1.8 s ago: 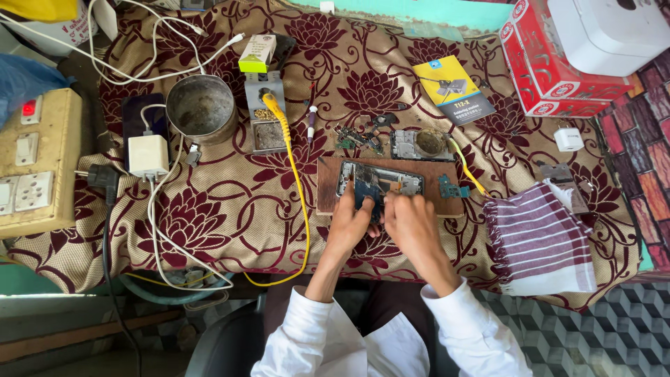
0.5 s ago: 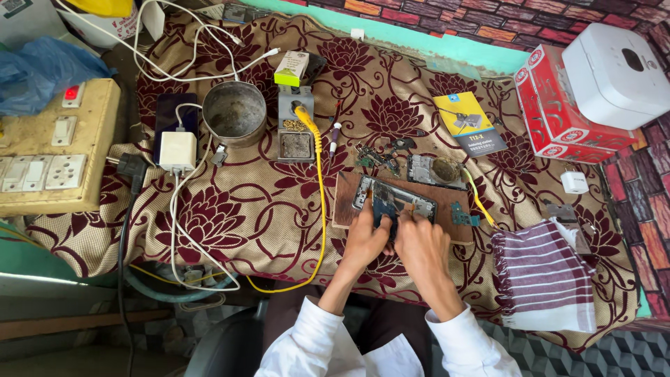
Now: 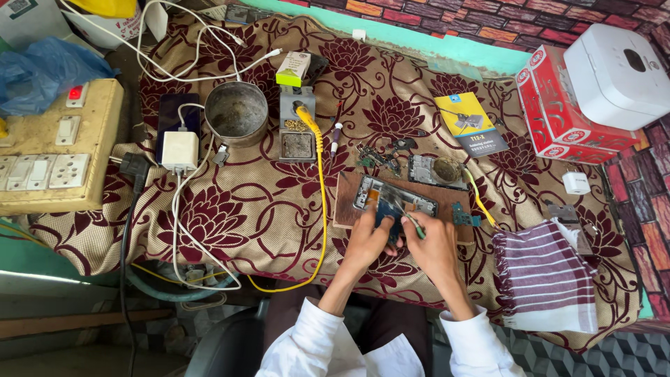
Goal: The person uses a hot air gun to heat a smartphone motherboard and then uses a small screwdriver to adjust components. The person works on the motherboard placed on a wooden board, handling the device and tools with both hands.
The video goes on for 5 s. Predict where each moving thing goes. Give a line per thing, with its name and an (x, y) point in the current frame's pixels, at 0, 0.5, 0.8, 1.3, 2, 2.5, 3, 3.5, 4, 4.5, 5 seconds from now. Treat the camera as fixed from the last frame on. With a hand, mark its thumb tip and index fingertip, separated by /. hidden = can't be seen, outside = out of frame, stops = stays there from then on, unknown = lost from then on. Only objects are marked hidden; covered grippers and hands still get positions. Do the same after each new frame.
blue phone motherboard with black screen: (388, 207) (397, 201) (410, 200) (431, 201) (461, 203) stops
green and white screwdriver: (411, 221) (439, 205) (439, 220) (488, 214) (376, 148) (390, 154) (451, 211) (466, 222) (452, 219) (478, 201) (460, 197)
small green circuit board: (366, 159) (366, 159) (366, 159) (366, 159) (366, 159) (377, 154) (410, 205) (401, 206) (401, 207) (390, 203) (393, 208)
left hand: (391, 218)/(393, 212) (399, 211)/(400, 207) (414, 215)/(413, 204) (404, 232)/(407, 217) (405, 230)/(403, 226) (406, 229)/(403, 226) (397, 191)/(426, 198) (391, 185)/(418, 200) (394, 188)/(415, 202) (382, 188)/(396, 200) (384, 188)/(397, 201)
right hand: (406, 218)/(403, 217) (426, 217)/(419, 223) (417, 229)/(420, 209) (481, 220)/(485, 217) (375, 166)/(375, 158) (391, 168)/(389, 161) (411, 216)/(416, 207) (421, 229)/(420, 223) (419, 227)/(417, 229) (463, 218)/(460, 211) (445, 205)/(447, 196)

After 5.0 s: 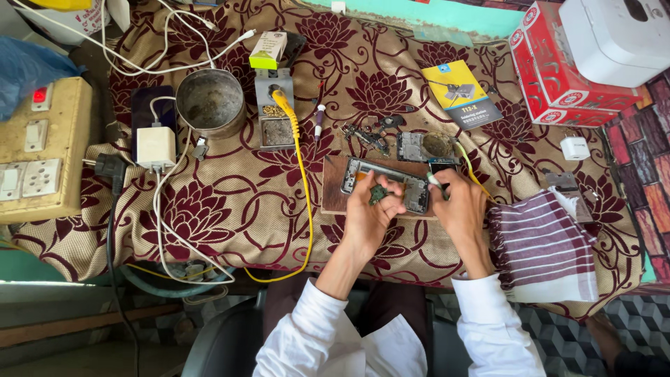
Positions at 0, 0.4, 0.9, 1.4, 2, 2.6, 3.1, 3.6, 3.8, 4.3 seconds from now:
green and white screwdriver: (433, 181) (415, 196) stops
small green circuit board: (378, 194) (380, 201) (384, 203) (388, 203) (383, 199) (383, 198) (378, 200) (395, 208) (385, 203) (382, 201)
yellow toothbrush: (470, 170) (468, 167) (499, 160) (406, 218) (396, 218) (405, 212) (419, 221) (408, 231) (395, 231) (394, 234)
left hand: (369, 173)/(383, 186) (371, 176)/(392, 191) (376, 180)/(401, 192) (380, 178)/(405, 184) (373, 175)/(398, 191) (371, 178)/(398, 192) (376, 182)/(389, 177) (389, 194)/(407, 187) (381, 184)/(404, 190) (376, 177)/(395, 196)
right hand: (436, 186)/(437, 177) (475, 172)/(480, 168) (496, 170)/(492, 167) (417, 231)/(419, 226) (408, 229)/(409, 223) (413, 230)/(416, 232) (416, 234)/(421, 231) (395, 215)/(401, 212) (386, 227)/(389, 210) (402, 249)/(405, 216)

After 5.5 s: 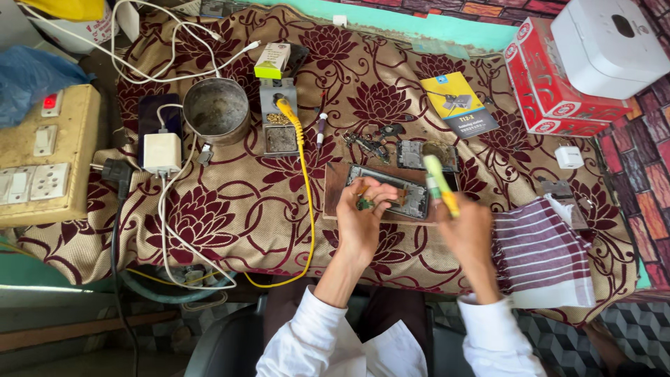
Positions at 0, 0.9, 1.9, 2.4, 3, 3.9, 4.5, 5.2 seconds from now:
green and white screwdriver: (433, 186) (474, 201) (474, 201) (474, 201) (474, 201) (469, 201) (486, 189) (479, 174)
small green circuit board: (364, 203) (383, 194) (386, 193) (387, 192) (387, 192) (387, 192) (387, 192) hidden
yellow toothbrush: (444, 186) (405, 186) (404, 170) (406, 175) (473, 179) (475, 201) (492, 188) hidden
left hand: (357, 182)/(373, 186) (375, 168)/(393, 162) (372, 175)/(371, 165) (368, 193)/(366, 181) (374, 204)/(370, 191) (383, 204)/(380, 196) (381, 205)/(379, 196) (406, 208)/(414, 185)
right hand: (443, 203)/(448, 203) (394, 205)/(400, 189) (398, 188)/(399, 185) (407, 190)/(408, 179) (482, 194)/(484, 182) (468, 186)/(475, 182) (488, 178)/(490, 167) (515, 150)/(484, 157)

